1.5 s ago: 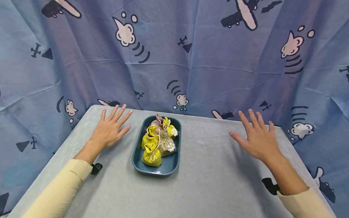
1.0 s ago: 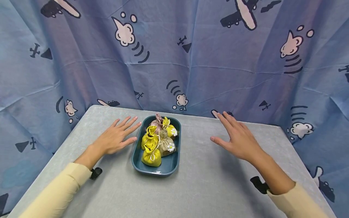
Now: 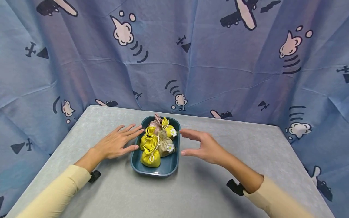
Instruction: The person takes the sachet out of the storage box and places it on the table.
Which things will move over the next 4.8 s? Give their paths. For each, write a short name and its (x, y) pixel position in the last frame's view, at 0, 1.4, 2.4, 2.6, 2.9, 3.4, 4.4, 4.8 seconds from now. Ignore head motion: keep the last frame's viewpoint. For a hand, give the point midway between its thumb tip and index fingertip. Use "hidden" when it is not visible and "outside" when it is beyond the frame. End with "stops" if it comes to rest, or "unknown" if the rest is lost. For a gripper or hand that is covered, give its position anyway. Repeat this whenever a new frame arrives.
yellow drawstring sachet: (151, 157) (151, 157) (150, 159) (151, 159) (156, 156) (169, 140) (209, 138) (212, 139)
right hand: (185, 142) (156, 148) (155, 153) (156, 154) (160, 150) (176, 133) (218, 130) (220, 132)

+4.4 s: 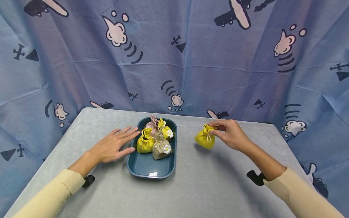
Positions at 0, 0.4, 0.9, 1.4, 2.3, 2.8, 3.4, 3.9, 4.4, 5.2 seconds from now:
beige drawstring sachet: (161, 148) (161, 148) (161, 148) (161, 148) (161, 148) (161, 148) (161, 148) (160, 150) (160, 152) (168, 137)
right hand: (214, 130) (217, 132) (218, 132) (210, 124) (172, 132) (164, 137) (160, 138) (160, 141) (162, 141) (173, 124)

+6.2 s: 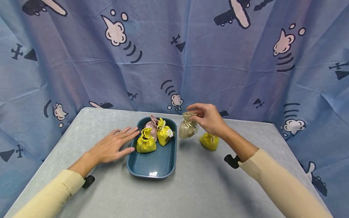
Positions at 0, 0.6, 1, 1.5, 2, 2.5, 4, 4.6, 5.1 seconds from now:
beige drawstring sachet: (188, 127) (190, 132) (189, 135) stops
right hand: (193, 114) (197, 120) (196, 123) (192, 120) (174, 122) (162, 128) (149, 134) stops

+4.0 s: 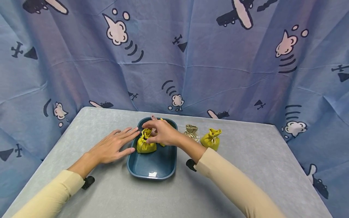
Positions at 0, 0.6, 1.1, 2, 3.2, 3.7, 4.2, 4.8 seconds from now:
yellow drawstring sachet: (146, 144) (146, 144) (146, 145) (151, 142) (185, 139) (194, 145) (192, 150) (189, 152)
right hand: (150, 134) (149, 136) (151, 136) (157, 131) (194, 126) (203, 134) (201, 139) (198, 139)

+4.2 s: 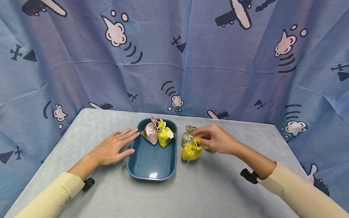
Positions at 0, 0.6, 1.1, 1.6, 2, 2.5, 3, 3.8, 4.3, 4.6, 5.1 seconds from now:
right hand: (200, 140) (197, 139) (193, 135) (180, 125) (170, 120) (163, 119) (162, 119) (162, 123) (163, 124) (164, 123) (166, 122)

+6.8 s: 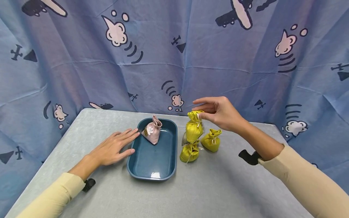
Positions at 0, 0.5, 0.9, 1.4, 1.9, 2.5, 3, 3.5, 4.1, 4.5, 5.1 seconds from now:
yellow sachet with white flower: (194, 128) (211, 136) (213, 143) (210, 152) (208, 156) (204, 159) stops
right hand: (201, 111) (220, 117) (222, 126) (216, 136) (213, 141) (201, 130) (188, 120) (175, 115) (165, 113) (161, 114) (159, 115)

